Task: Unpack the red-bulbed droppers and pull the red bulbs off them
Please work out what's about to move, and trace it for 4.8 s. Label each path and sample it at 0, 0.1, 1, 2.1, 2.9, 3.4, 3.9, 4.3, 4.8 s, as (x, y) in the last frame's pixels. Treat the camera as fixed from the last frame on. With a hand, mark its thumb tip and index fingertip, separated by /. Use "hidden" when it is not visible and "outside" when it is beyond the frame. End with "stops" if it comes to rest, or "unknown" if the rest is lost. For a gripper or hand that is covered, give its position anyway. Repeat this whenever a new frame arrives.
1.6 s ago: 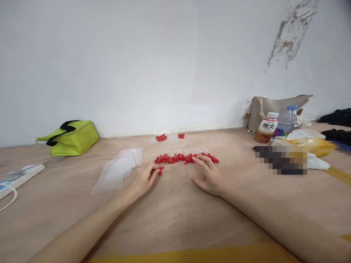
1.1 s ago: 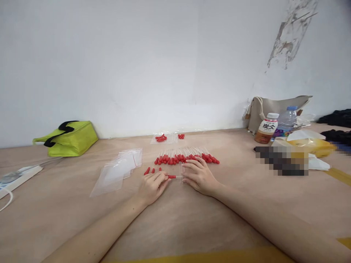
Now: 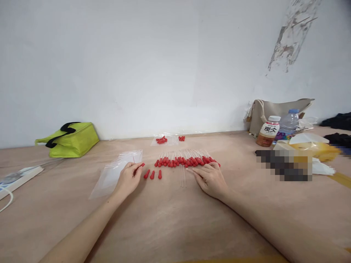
red dropper bulb: (143, 165) (140, 166) (145, 174) hidden (145, 174) (145, 174) (145, 174) (145, 174) hidden
clear glass dropper tube: (189, 169) (189, 169) (184, 177) hidden hidden hidden hidden hidden hidden
red dropper bulb: hidden hidden hidden (175, 152) (168, 181) (170, 183) (172, 186) (171, 188) (144, 165)
clear glass dropper tube: hidden hidden hidden (184, 146) (179, 182) (181, 182) (180, 185) (179, 187) (191, 169)
left hand: (144, 167)/(147, 164) (142, 168)/(142, 165) (145, 167)/(146, 169) (176, 155)/(178, 152) (161, 185)/(167, 185) (171, 187)/(174, 177) (172, 187)/(172, 186) (169, 189)/(169, 190) (146, 167)/(146, 163)
right hand: (197, 173)/(192, 171) (196, 173)/(191, 171) (185, 177)/(190, 177) (197, 178)/(198, 182) (185, 192)/(179, 174) (185, 181)/(185, 182) (186, 183)/(184, 185) (188, 184)/(186, 186) (196, 170)/(194, 171)

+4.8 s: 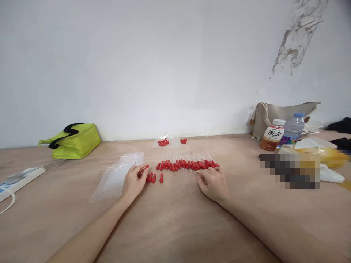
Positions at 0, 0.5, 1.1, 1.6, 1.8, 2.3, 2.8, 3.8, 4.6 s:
red dropper bulb: (145, 167) (148, 178) hidden hidden hidden hidden hidden hidden hidden
clear glass dropper tube: (194, 172) (190, 179) hidden hidden hidden hidden hidden hidden hidden
red dropper bulb: hidden hidden hidden (160, 162) (158, 163) (169, 185) (174, 186) (144, 164) (144, 175)
clear glass dropper tube: hidden hidden hidden hidden (163, 157) (183, 183) (183, 186) (193, 174) (191, 183)
left hand: (147, 169)/(148, 166) (161, 179)/(156, 169) (151, 172)/(153, 168) (165, 161)/(160, 165) (163, 162)/(159, 166) (166, 186)/(166, 186) (172, 189)/(173, 186) (143, 167)/(146, 162) (147, 171)/(146, 171)
right hand: (199, 174)/(196, 175) (189, 182)/(190, 177) (195, 174)/(194, 178) (195, 174)/(194, 178) (194, 176)/(192, 177) (191, 186)/(192, 162) (187, 186)/(183, 183) (199, 175)/(195, 175) (192, 183)/(191, 179)

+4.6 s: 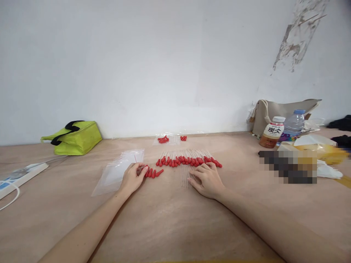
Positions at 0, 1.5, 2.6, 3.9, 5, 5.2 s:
red dropper bulb: hidden (174, 176) (182, 189) (140, 170) stops
clear glass dropper tube: hidden (187, 175) (189, 188) (192, 175) hidden hidden
red dropper bulb: hidden hidden hidden hidden (177, 159) (172, 173)
clear glass dropper tube: hidden hidden hidden hidden (185, 151) (184, 170)
left hand: (147, 167)/(146, 167) (169, 177)/(168, 168) (179, 189)/(179, 193) (140, 165)/(139, 164) (176, 160)/(173, 164) (168, 175)/(168, 175)
right hand: (191, 178)/(190, 175) (196, 179)/(195, 162) (193, 188)/(191, 187) (196, 170)/(195, 171) (201, 171)/(198, 166) (197, 177)/(198, 158)

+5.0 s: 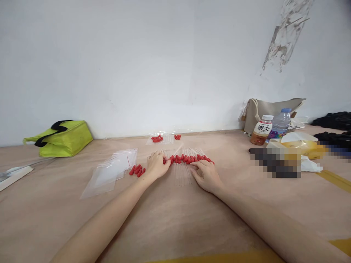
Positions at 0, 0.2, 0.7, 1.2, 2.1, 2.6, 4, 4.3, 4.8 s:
red dropper bulb: (171, 159) (164, 172) (167, 180) (171, 182) (156, 170) (135, 165) hidden hidden hidden
clear glass dropper tube: (178, 150) (177, 169) (178, 179) (178, 182) (186, 172) (192, 172) hidden hidden hidden
red dropper bulb: hidden hidden hidden hidden hidden hidden (175, 156) (176, 155) (161, 179)
clear glass dropper tube: hidden hidden hidden hidden hidden hidden hidden (180, 149) (175, 173)
left hand: (169, 160)/(167, 163) (160, 174)/(160, 174) (163, 181)/(163, 181) (171, 185)/(175, 180) (153, 173)/(158, 169) (138, 168)/(134, 165) (182, 158)/(176, 158) (181, 155)/(175, 159) (158, 181)/(157, 180)
right hand: (193, 169)/(190, 165) (189, 175)/(190, 157) (182, 182)/(179, 176) (181, 183)/(178, 182) (192, 172)/(190, 172) (196, 170)/(194, 172) (190, 173)/(187, 170) (193, 169)/(191, 169) (196, 166)/(193, 164)

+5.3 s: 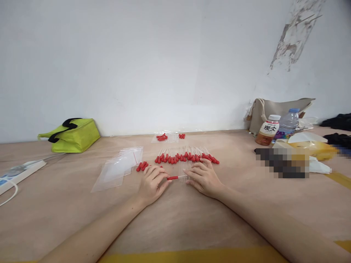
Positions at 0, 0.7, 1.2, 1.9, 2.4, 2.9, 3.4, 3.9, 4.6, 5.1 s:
red dropper bulb: (173, 178) (176, 184) (163, 178) (136, 160) (136, 165) (137, 165) hidden hidden hidden hidden
clear glass dropper tube: (183, 177) (182, 183) (190, 173) (187, 171) (185, 173) hidden hidden hidden hidden hidden
red dropper bulb: hidden hidden hidden hidden hidden hidden (158, 157) (157, 158) (174, 180) (175, 186)
clear glass dropper tube: hidden hidden hidden hidden hidden hidden (163, 152) (167, 150) (183, 179) (182, 185)
left hand: (169, 180)/(169, 178) (173, 184)/(175, 186) (161, 178)/(166, 177) (138, 162)/(135, 161) (135, 161)/(135, 162) (134, 158)/(136, 160) (163, 154)/(158, 157) (159, 161)/(158, 163) (172, 182)/(172, 177) (175, 185)/(173, 187)
right hand: (188, 181)/(183, 172) (188, 182)/(186, 183) (197, 173)/(195, 174) (190, 170)/(189, 170) (185, 179)/(187, 171) (193, 169)/(193, 168) (203, 162)/(207, 170) (200, 164)/(198, 164) (186, 180)/(182, 177) (185, 184)/(184, 185)

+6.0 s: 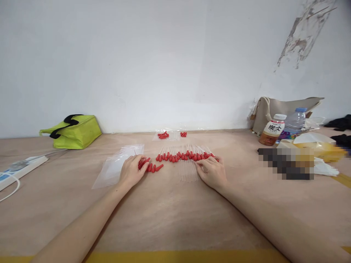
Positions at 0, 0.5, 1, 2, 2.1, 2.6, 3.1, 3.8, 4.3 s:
red dropper bulb: hidden hidden hidden (174, 169) (171, 175) (174, 178) (178, 185) (144, 156) (147, 163)
clear glass dropper tube: hidden hidden hidden (185, 159) (185, 172) (184, 178) (184, 185) (195, 160) (192, 170)
left hand: (147, 163)/(146, 159) (151, 164)/(151, 163) (164, 165)/(163, 167) (171, 172)/(171, 172) (165, 178)/(167, 176) (175, 183)/(176, 175) (177, 185)/(175, 188) (142, 158)/(144, 153) (151, 163)/(151, 162)
right hand: (199, 163)/(198, 165) (192, 170)/(193, 168) (195, 169)/(196, 167) (201, 167)/(202, 154) (195, 174)/(194, 159) (187, 178)/(184, 177) (189, 185)/(186, 185) (199, 162)/(197, 164) (193, 168)/(193, 166)

